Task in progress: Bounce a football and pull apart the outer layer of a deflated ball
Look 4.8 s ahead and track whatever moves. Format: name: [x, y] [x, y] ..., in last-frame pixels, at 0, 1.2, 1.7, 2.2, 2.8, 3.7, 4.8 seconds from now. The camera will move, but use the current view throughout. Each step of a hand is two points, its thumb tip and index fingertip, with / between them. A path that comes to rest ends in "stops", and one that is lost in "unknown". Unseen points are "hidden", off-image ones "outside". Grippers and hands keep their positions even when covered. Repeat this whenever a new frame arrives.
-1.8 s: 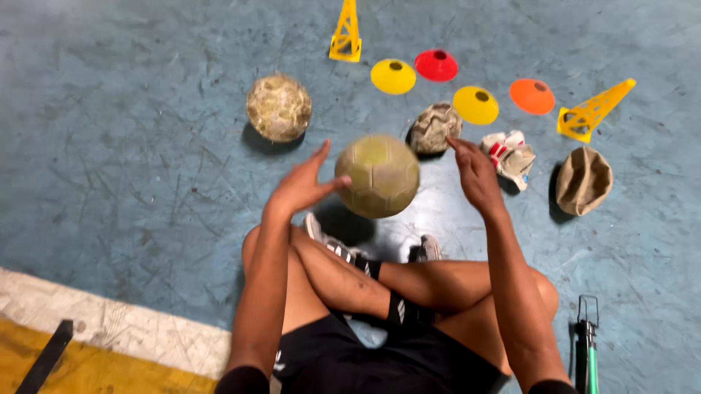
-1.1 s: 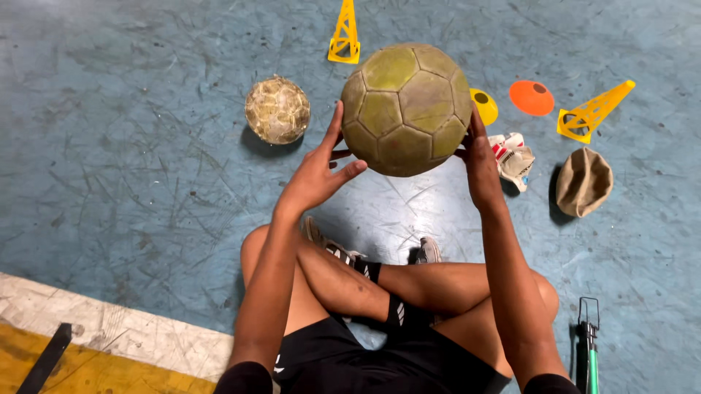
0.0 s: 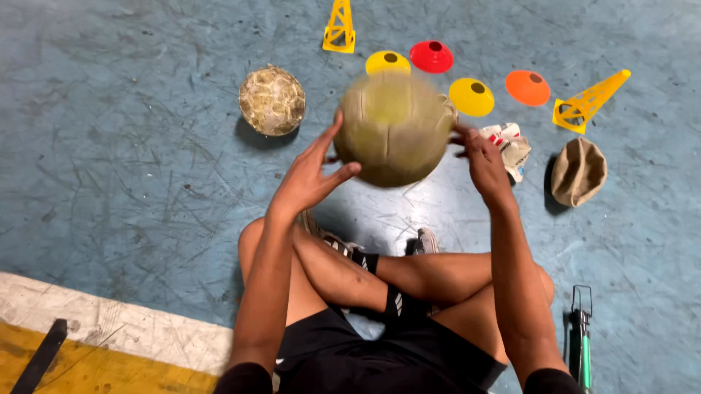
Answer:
olive-green football: [392, 129] [386, 141] [394, 133] [398, 126] [395, 102] [372, 150] [358, 80]
left hand: [363, 165]/[344, 111] [355, 170]/[327, 128] [366, 180]/[344, 128] [372, 177]/[337, 117] [368, 160]/[335, 100] [371, 211]/[348, 161] unknown
right hand: [470, 128]/[452, 120] [466, 142]/[450, 126] [452, 152]/[445, 127] [455, 132]/[451, 102] [467, 123]/[463, 94] [386, 209]/[401, 164] [377, 111]/[387, 99]

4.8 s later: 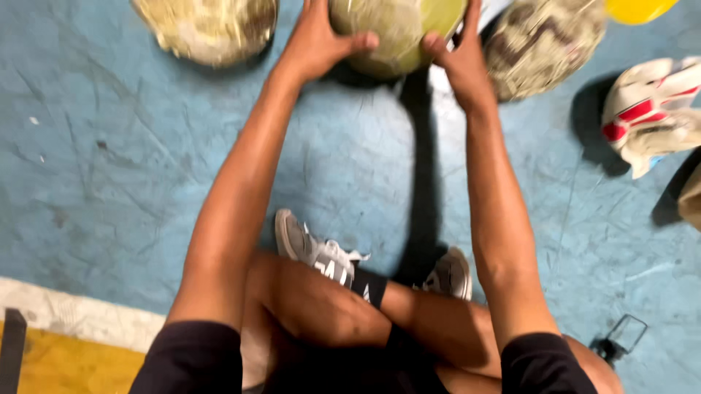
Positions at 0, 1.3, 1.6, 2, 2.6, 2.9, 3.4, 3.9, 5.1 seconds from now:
olive-green football: [396, 20] [381, 146] [381, 146] [381, 146] [381, 146] [381, 146] [342, 166] [396, 28] [360, 51]
deflated beige patterned ball: [543, 44] [469, 192] [444, 217] [463, 223] [443, 238] [436, 223] [434, 219] [438, 220] [440, 227]
right hand: [433, 24]/outside [446, 210]/[485, 155] [443, 225]/[472, 183] [473, 229]/[488, 200] [479, 229]/[484, 226] [432, 242]/[452, 206] [434, 232]/[449, 203] [439, 226]/[452, 201] [453, 246]/[451, 226]

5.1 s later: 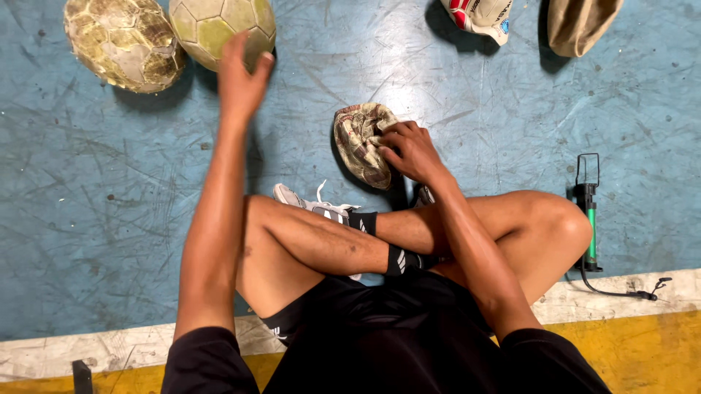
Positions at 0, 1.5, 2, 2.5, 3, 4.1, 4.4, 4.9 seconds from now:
olive-green football: [222, 24] [235, 74] stops
deflated beige patterned ball: [366, 143] [370, 174] [358, 168] [350, 153] [359, 159] [418, 221] [424, 218] [384, 207]
left hand: [272, 60]/[253, 36] [347, 117]/[355, 151] [309, 125]/[327, 140] [331, 108]/[339, 138] [319, 132]/[326, 138] [350, 192]/[371, 183] [332, 199]/[377, 222] [349, 174]/[337, 212]
right hand: [383, 153]/[378, 142] [368, 138]/[380, 163] [379, 123]/[374, 155] [368, 111]/[379, 130] [356, 186]/[359, 170] [449, 160]/[433, 186] [456, 162]/[434, 177] [443, 143]/[414, 141]

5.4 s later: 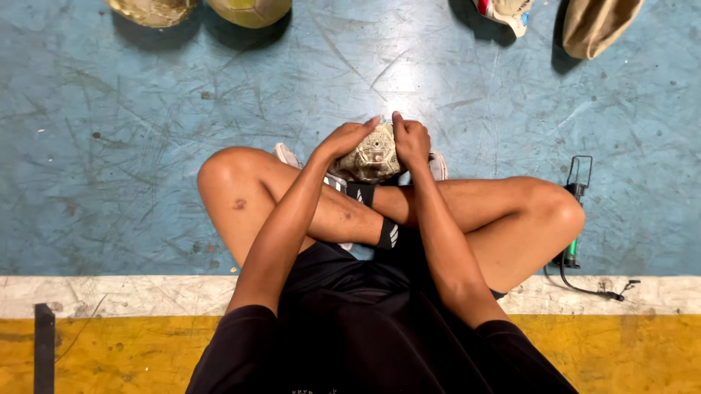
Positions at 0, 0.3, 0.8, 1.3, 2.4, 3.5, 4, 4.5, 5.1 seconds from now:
deflated beige patterned ball: [370, 153] [377, 133] [407, 157] [396, 176] [381, 207] [415, 187] [401, 198] [387, 249] [386, 258]
left hand: [387, 111]/[380, 133] [377, 95]/[377, 114] [401, 179]/[410, 144] [385, 189]/[380, 147] [387, 213]/[370, 163] [403, 204]/[399, 179] [387, 214]/[379, 206] [373, 265]/[376, 230] [363, 260]/[382, 255]
right hand: [397, 110]/[397, 136] [400, 106]/[409, 95] [447, 118]/[404, 116] [429, 125]/[391, 123] [410, 246]/[422, 142] [443, 207]/[455, 136] [452, 219]/[442, 140] [439, 174]/[398, 199] [451, 202]/[412, 192]

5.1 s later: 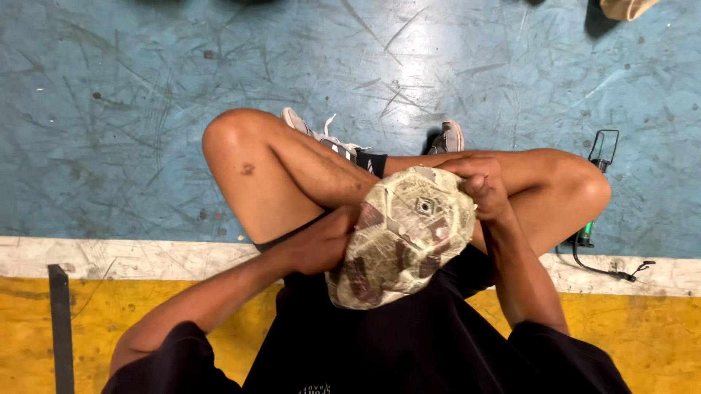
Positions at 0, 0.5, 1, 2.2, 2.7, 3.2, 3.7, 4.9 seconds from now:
deflated beige patterned ball: [401, 235] [395, 244] [404, 239] [416, 252] [395, 209] [397, 99] [400, 90] [385, 81]
left hand: [378, 236]/[397, 231] [395, 232]/[402, 213] [357, 213]/[379, 204] [351, 211]/[386, 222] [359, 158]/[375, 168] [353, 62]/[357, 88] [372, 58]/[380, 52] [373, 72]/[363, 67]
right hand: [473, 177]/[430, 166] [504, 213]/[435, 197] [518, 210]/[433, 198] [497, 241]/[455, 216] [445, 236]/[434, 209] [466, 76]/[434, 80] [435, 84]/[438, 86] [563, 237]/[546, 226]

